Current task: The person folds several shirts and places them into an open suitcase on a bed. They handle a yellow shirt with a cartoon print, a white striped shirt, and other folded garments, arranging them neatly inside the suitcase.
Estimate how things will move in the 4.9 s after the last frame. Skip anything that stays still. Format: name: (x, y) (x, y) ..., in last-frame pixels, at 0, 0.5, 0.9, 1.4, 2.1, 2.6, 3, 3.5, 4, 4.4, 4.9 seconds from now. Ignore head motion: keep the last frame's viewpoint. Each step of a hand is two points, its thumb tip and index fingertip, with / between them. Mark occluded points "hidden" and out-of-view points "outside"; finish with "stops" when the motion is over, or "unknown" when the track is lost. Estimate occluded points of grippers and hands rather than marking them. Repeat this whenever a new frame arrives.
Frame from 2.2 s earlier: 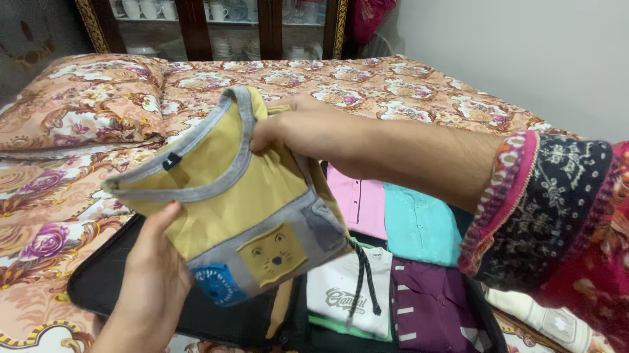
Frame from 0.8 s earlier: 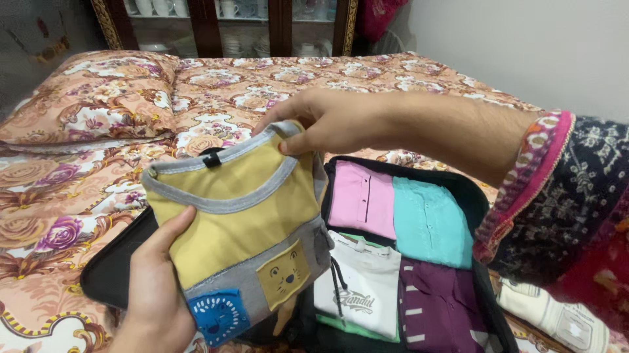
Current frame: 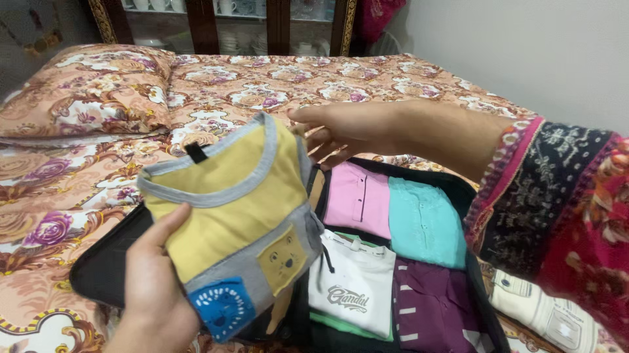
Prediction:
yellow and grey cartoon-print shirt: (236, 227) (233, 228) (233, 227) (237, 226) (213, 219) (212, 212) (283, 241) (282, 231) (292, 213) (326, 206) (334, 224)
left hand: (188, 205)/(238, 192) (180, 200)/(218, 193) (162, 200)/(211, 192) (167, 199)/(214, 190) (192, 202)/(198, 175) (217, 220)/(206, 184) (290, 288)/(292, 212) (324, 291)/(317, 224) (307, 266)/(307, 199) (276, 242)/(273, 215) (335, 268)/(289, 193)
right hand: (293, 119)/(289, 147) (294, 166)/(294, 182) (283, 169)/(291, 174) (276, 150)/(294, 162) (262, 139)/(271, 131) (252, 121)/(250, 173) (238, 181)/(239, 216) (251, 187)/(253, 210) (285, 168)/(282, 187) (309, 169)/(317, 171) (313, 181)/(315, 177)

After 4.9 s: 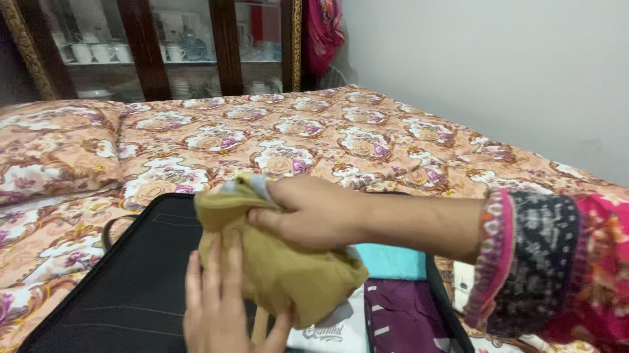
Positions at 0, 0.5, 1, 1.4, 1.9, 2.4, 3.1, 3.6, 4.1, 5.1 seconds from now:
yellow and grey cartoon-print shirt: (280, 255) (272, 199) (274, 216) (276, 224) (278, 221) (240, 231) (263, 185) (292, 171) (303, 187) (310, 204)
left hand: (288, 298)/(231, 231) (267, 289)/(232, 232) (260, 295)/(240, 250) (267, 297)/(246, 248) (252, 275)/(225, 238) (289, 279)/(200, 209) (253, 182)/(264, 153) (270, 130)/(275, 123) (272, 128)/(287, 134) (268, 137)/(281, 155)
right hand: (252, 217)/(259, 211) (264, 151)/(259, 163) (255, 187)/(246, 169) (250, 195)/(240, 172) (255, 182)/(251, 164) (239, 168)/(242, 154) (319, 104)/(301, 119) (405, 118)/(356, 134) (405, 183)/(351, 159) (376, 132)/(343, 148)

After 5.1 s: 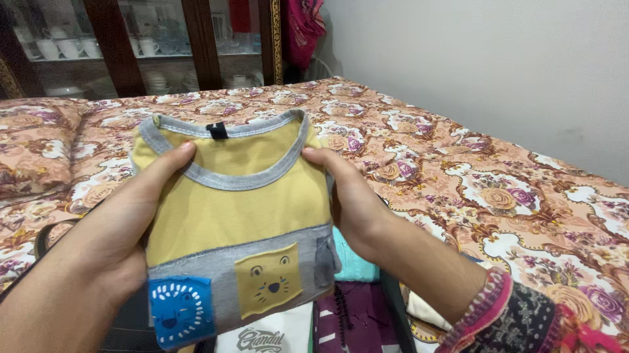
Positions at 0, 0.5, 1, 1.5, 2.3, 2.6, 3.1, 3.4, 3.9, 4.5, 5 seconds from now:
yellow and grey cartoon-print shirt: (239, 226) (232, 224) (230, 228) (238, 252) (278, 225) (231, 212) (232, 229) (246, 247) (253, 246) (278, 245) (293, 248)
left hand: (187, 154)/(212, 170) (177, 149)/(212, 160) (165, 154)/(202, 167) (170, 181)/(212, 192) (253, 198)/(236, 184) (252, 195)/(255, 196) (244, 221)/(232, 205) (231, 225)/(235, 191) (245, 219)/(242, 201) (280, 192)/(254, 190) (227, 182)/(237, 174)
right hand: (309, 149)/(283, 162) (290, 152)/(265, 163) (261, 178)/(252, 178) (261, 190)/(255, 195) (266, 202)/(253, 189) (233, 268)/(220, 200) (224, 335)/(227, 212) (260, 275)/(268, 183) (261, 309)/(279, 206) (266, 314)/(270, 228) (299, 238)/(280, 228)

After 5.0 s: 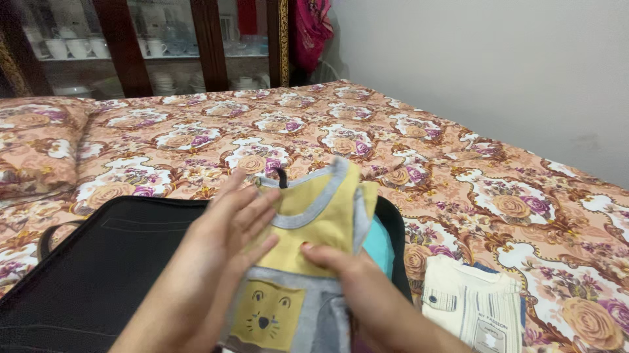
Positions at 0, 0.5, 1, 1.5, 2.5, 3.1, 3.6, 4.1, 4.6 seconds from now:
yellow and grey cartoon-print shirt: (300, 257) (309, 235) (323, 231) (331, 252) (363, 303) (368, 314) (370, 308) (372, 313) (375, 313)
left hand: (235, 189)/(246, 180) (254, 204)/(288, 223) (287, 209)/(291, 185) (295, 232)/(311, 230) (339, 280)/(336, 266) (343, 291)/(338, 277) (350, 287)/(344, 269) (347, 295)/(333, 268) (356, 295)/(343, 259)
right hand: (307, 247)/(287, 235) (346, 202)/(320, 207) (377, 189)/(342, 196) (374, 217)/(345, 230) (382, 282)/(380, 270) (386, 289)/(384, 287) (396, 293)/(394, 270) (402, 308)/(408, 267) (403, 313)/(414, 268)

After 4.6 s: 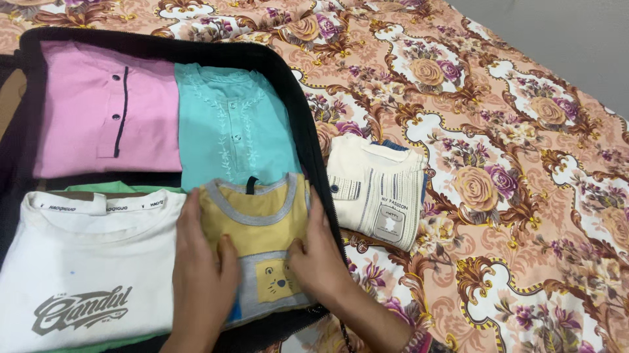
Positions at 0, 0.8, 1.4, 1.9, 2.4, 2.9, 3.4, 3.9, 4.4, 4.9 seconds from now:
yellow and grey cartoon-print shirt: (260, 248) (248, 253) (238, 261) (238, 261) (238, 261) (231, 258) (232, 260) (230, 259) (224, 266) (236, 262)
left hand: (223, 238)/(194, 187) (259, 270)/(235, 211) (283, 339)/(270, 337) (284, 342)/(278, 343) outside/(273, 342) (222, 254)/(204, 211) (219, 254)/(205, 211) (219, 232)/(197, 194) (218, 234)/(201, 196) (225, 241)/(205, 197)
right hand: (297, 243)/(314, 182) (351, 285)/(354, 266) (305, 330)/(305, 314) (294, 318)/(284, 302) (278, 330)/(306, 324) (232, 252)/(247, 208) (233, 250)/(253, 204) (221, 226)/(244, 182) (224, 233)/(222, 181) (239, 229)/(272, 182)

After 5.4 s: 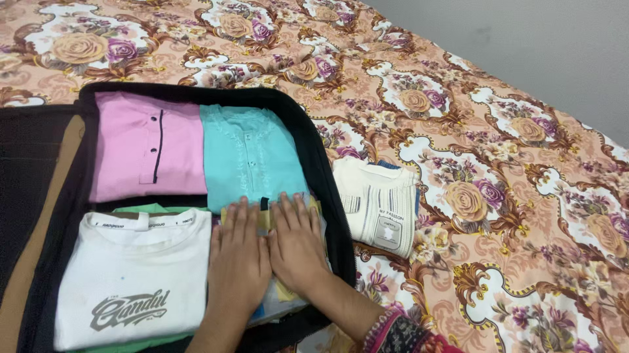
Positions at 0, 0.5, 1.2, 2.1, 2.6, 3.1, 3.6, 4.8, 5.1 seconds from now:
white Gandul logo shirt: (136, 280) (136, 280) (136, 280) (136, 280) (136, 280) (136, 280) (136, 280) (121, 274) (129, 275)
left hand: (263, 239)/(252, 207) (266, 244)/(255, 210) (267, 245)/(256, 212) outside outside/(222, 325) (240, 304)/(253, 272) (220, 317)/(240, 262) (126, 345)/(111, 250) (124, 349)/(121, 259)
right hand: (274, 234)/(278, 203) (275, 236)/(292, 198) (275, 235)/(293, 199) (292, 331)/(284, 326) (269, 311)/(285, 298) (283, 328)/(244, 254) (289, 323)/(247, 252) (165, 328)/(130, 275) (158, 311)/(140, 278)

